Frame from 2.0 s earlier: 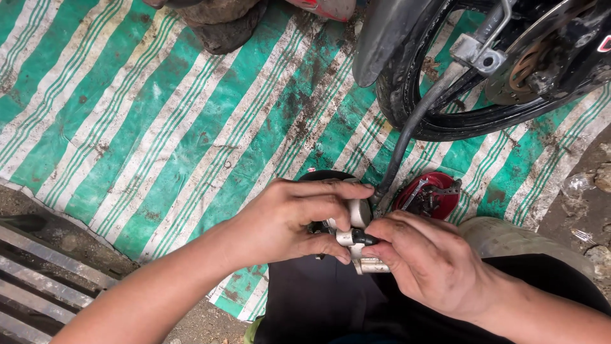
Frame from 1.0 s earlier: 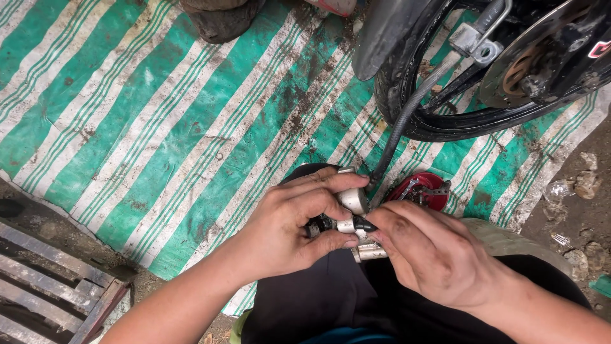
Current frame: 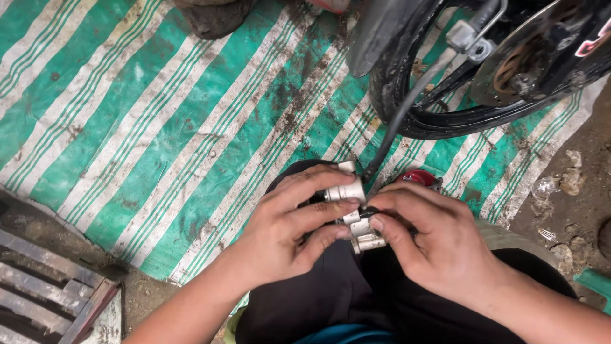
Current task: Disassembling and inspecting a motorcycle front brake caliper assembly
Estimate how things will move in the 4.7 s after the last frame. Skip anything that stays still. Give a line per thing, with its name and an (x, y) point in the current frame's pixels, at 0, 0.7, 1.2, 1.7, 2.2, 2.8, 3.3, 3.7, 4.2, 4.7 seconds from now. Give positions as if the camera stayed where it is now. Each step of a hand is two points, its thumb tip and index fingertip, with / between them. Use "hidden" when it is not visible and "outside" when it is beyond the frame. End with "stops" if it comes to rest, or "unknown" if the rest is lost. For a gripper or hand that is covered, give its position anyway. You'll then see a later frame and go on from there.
silver brake caliper: (353, 212) (340, 215) (339, 214) (339, 213) (341, 213) (345, 210) (345, 214) (353, 206) (346, 209) (346, 204)
black rubber boot: (368, 211) (359, 220) (358, 222) (354, 215) (358, 217) (359, 216) (357, 219) (367, 207) (363, 213) (358, 206)
left hand: (348, 233)/(356, 208) (332, 223)/(324, 221) (328, 225)/(324, 228) (324, 228)/(323, 219) (331, 223)/(326, 211) (336, 230)/(334, 218) (327, 237)/(322, 238) (345, 227)/(337, 199) (334, 225)/(324, 224) (331, 228)/(328, 202)
right hand: (382, 222)/(373, 209) (370, 232)/(362, 212) (363, 233)/(355, 212) (373, 221)/(358, 209) (371, 225)/(359, 207) (371, 225)/(363, 207) (369, 231)/(358, 215) (377, 227)/(367, 201) (373, 221)/(361, 206) (370, 213)/(365, 197)

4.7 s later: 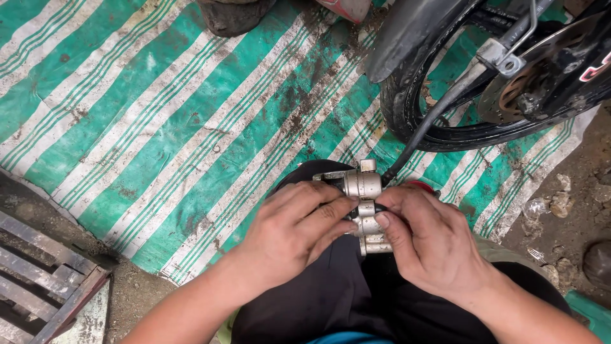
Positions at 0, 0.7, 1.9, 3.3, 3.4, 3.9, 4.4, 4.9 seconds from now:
black rubber boot: (378, 208) (370, 199) (370, 196) (366, 180) (364, 182) (369, 187) (378, 193) (389, 206)
left hand: (352, 227)/(352, 201) (339, 208)/(335, 210) (315, 192)/(322, 197) (342, 205)/(356, 174) (338, 198)/(354, 176) (344, 197)/(343, 183) (360, 210)/(364, 181) (368, 213)/(360, 208)
right hand: (386, 217)/(383, 200) (372, 232)/(376, 192) (382, 233)/(385, 188) (393, 231)/(380, 193) (390, 237)/(381, 197) (369, 252)/(381, 231) (389, 214)/(380, 190) (396, 222)/(391, 202)

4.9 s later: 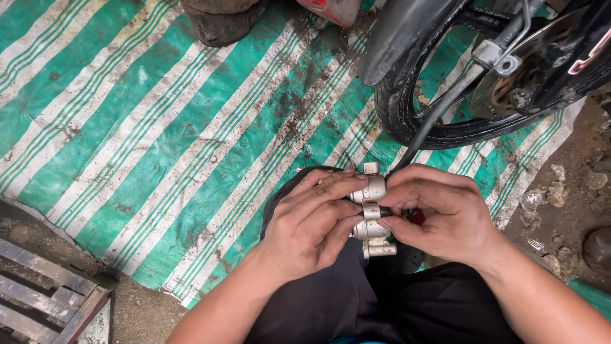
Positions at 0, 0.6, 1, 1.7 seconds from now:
silver brake caliper: (370, 211) (358, 202) (462, 174) (567, 143)
black rubber boot: (384, 210) (366, 183) (447, 138) (567, 106)
left hand: (362, 219)/(354, 214) (344, 259)/(366, 165) (459, 266)/(466, 122) (553, 204)/(590, 110)
right hand: (392, 225)/(386, 205) (373, 241)/(382, 181) (471, 204)/(491, 142) (598, 137)/(574, 119)

